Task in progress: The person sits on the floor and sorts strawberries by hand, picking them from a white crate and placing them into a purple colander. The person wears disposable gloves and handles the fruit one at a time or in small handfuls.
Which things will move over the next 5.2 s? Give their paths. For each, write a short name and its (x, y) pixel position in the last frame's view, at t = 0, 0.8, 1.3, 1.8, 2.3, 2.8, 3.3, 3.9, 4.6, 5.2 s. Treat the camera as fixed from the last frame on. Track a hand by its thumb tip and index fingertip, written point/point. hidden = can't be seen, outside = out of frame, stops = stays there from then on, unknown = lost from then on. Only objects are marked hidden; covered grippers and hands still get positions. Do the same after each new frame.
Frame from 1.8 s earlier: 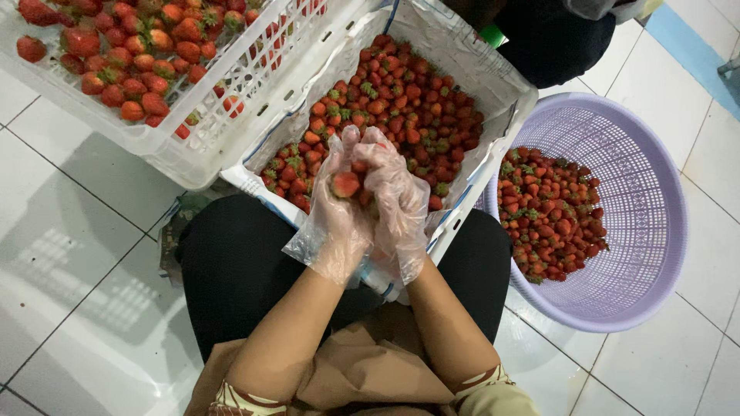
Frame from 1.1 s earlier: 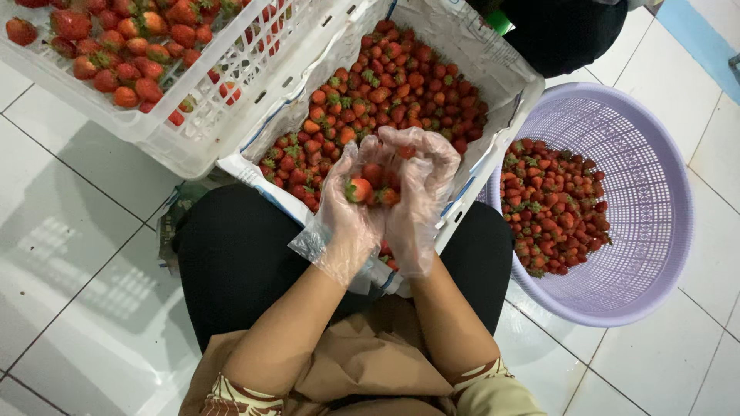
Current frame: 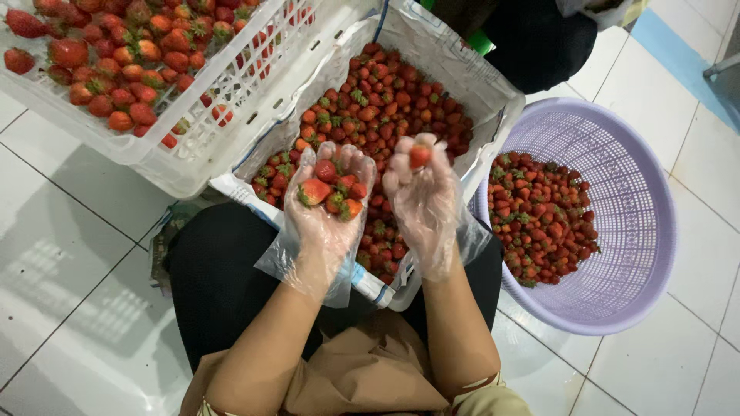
handful of strawberries: (332, 191) (317, 188) (313, 189) (307, 185) (315, 185) (335, 198) (342, 187) stops
few red strawberries: (420, 156) (375, 178) (398, 178) (398, 173) (398, 169) (405, 170) (412, 172) (421, 184) (433, 174) (575, 197)
left hand: (306, 166)/(325, 150) (290, 164)/(309, 148) (284, 159)/(303, 151) (281, 160)/(298, 145) (294, 164)/(310, 146) (320, 165)/(339, 149) (307, 156)/(334, 145) (313, 159)/(344, 140) (318, 156)/(360, 138) (311, 155)/(352, 134)
right hand: (443, 143)/(426, 150) (385, 158)/(367, 167) (414, 153)/(397, 152) (344, 184)/(347, 196) (423, 147)/(386, 164) (319, 209)/(321, 185) (437, 152)/(411, 144) (422, 155)/(417, 169) (443, 143)/(422, 156) (570, 184)/(540, 137)

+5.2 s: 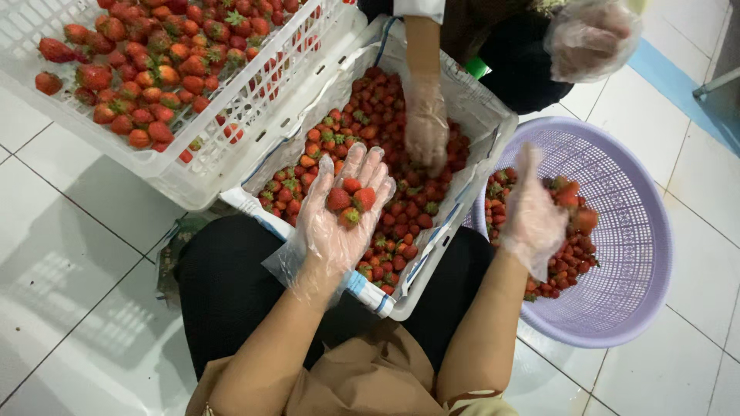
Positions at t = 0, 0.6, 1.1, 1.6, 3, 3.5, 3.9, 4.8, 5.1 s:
handful of strawberries: (350, 202) (350, 206) (364, 214) (363, 210) (363, 227) (363, 228) (354, 223) (366, 229) (364, 229)
few red strawberries: hidden (407, 185) (389, 184) (424, 195) (394, 184) (391, 190) (401, 186) (396, 197) (397, 197)
left hand: (321, 167)/(359, 147) (330, 171)/(370, 151) (352, 179)/(377, 169) (358, 176)/(379, 157) (368, 180)/(380, 167) (368, 178)/(386, 171) (339, 165)/(364, 160) (365, 178)/(382, 167) (361, 176)/(378, 172)
right hand: (569, 195)/(539, 150) (397, 173)/(397, 165) (390, 193)/(385, 185) (415, 161)/(407, 175) (399, 189)/(398, 161) (392, 202)/(381, 171) (403, 186)/(392, 173) (386, 212)/(386, 182) (377, 210)/(388, 180)

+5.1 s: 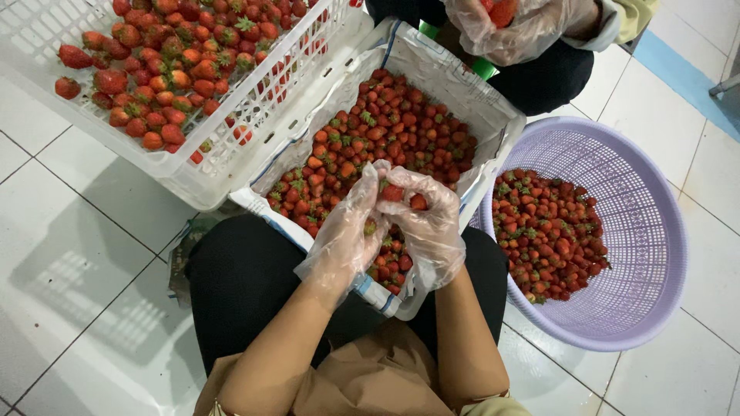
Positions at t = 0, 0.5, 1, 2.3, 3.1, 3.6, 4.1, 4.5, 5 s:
few red strawberries: (401, 195) (398, 198) (391, 191) (410, 183) hidden hidden hidden hidden hidden
left hand: (366, 176)/(384, 172) (371, 179)/(383, 168) (362, 173)/(379, 166) (297, 158)/(339, 138) (259, 167)/(284, 141) (266, 168)/(295, 145) stops
right hand: (382, 208)/(392, 179) (379, 209)/(384, 182) (371, 206)/(389, 161) (427, 164)/(402, 197) (335, 166)/(354, 114) (322, 171)/(344, 130) (324, 172)/(346, 149) (326, 174)/(345, 146) (325, 176)/(340, 145)

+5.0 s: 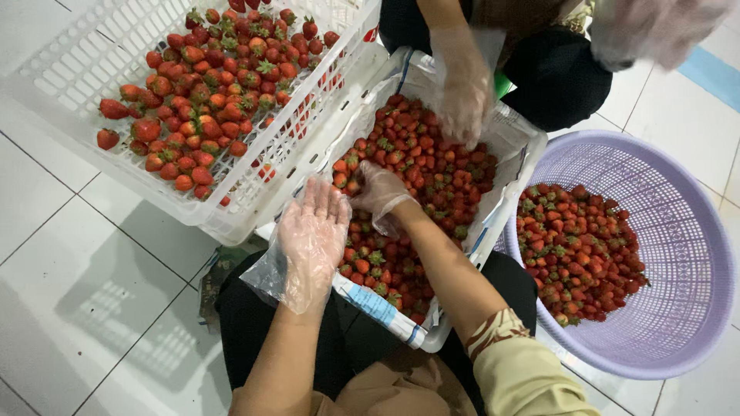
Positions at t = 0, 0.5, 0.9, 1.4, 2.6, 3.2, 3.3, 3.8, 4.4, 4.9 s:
handful of leafy strawberries: hidden hidden hidden hidden (361, 246) (360, 230) (352, 230) (355, 228) (357, 225) (352, 222)
left hand: (291, 200)/(312, 180) (291, 198)/(312, 180) (293, 201)/(315, 181) (293, 201)/(312, 184) (344, 197)/(367, 185) (324, 197)/(340, 189) (316, 195)/(333, 193) (326, 201)/(344, 187) (330, 203)/(347, 187) (324, 199)/(341, 180)
right hand: (345, 202)/(358, 170) (344, 204)/(358, 171) (348, 206)/(362, 162) (355, 212)/(351, 190) (366, 242)/(362, 229) (388, 216)/(390, 207) (370, 242)/(375, 223) (388, 217)/(391, 217) (436, 193)/(413, 193) (452, 187)/(424, 177)

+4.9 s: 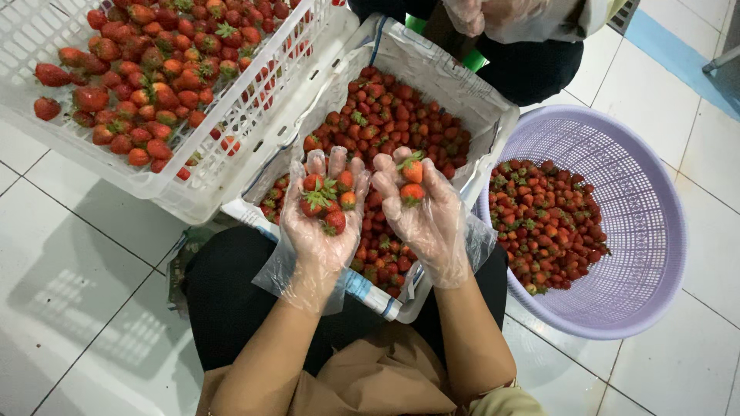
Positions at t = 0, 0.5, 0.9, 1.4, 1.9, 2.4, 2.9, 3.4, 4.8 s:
few red strawberries: hidden hidden hidden hidden hidden hidden (412, 197) (419, 187) (413, 180)
right hand: (431, 162)/(403, 152) (431, 163)/(419, 153) (435, 166)/(417, 162) (471, 163)/(460, 160) (355, 160)/(348, 124) (350, 248)/(339, 215) (404, 167)/(402, 180) (443, 169)/(406, 174) (432, 159)/(404, 162)

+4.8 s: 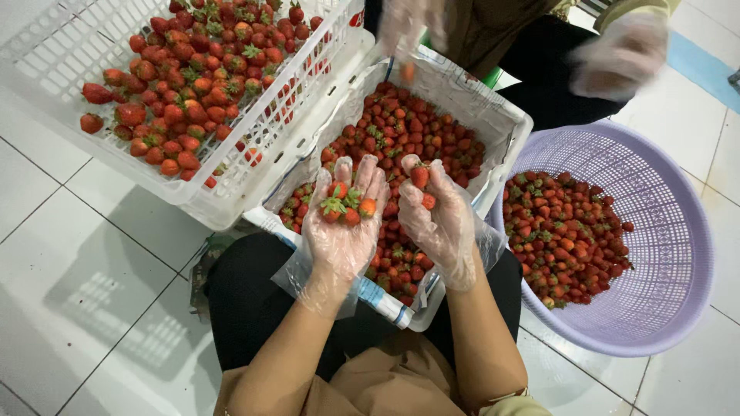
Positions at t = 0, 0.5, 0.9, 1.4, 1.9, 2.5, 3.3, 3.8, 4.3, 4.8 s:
handful of leafy strawberries: (346, 205) (344, 202) (339, 208) (331, 205) (340, 209) (340, 216) (349, 212) (347, 212) (349, 206) (360, 198)
few red strawberries: (422, 185) (408, 194) (405, 201) (414, 191) (374, 210) (406, 185) (397, 198) (426, 186) (392, 208) (426, 197)
left hand: (322, 181)/(342, 164) (318, 177)/(342, 160) (318, 180)/(340, 161) (313, 179)/(339, 158) (329, 187)/(347, 166) (322, 183)/(352, 163) (337, 179)/(369, 156) (334, 175)/(365, 153) (340, 187)/(358, 158) (331, 177)/(357, 167)
right hand: (440, 165)/(413, 168) (379, 199)/(381, 196) (404, 173)/(385, 186) (440, 161)/(425, 180) (354, 208)/(350, 176) (419, 168)/(383, 178) (395, 197)/(410, 193) (441, 166)/(423, 172) (358, 225)/(365, 207) (433, 166)/(411, 189)

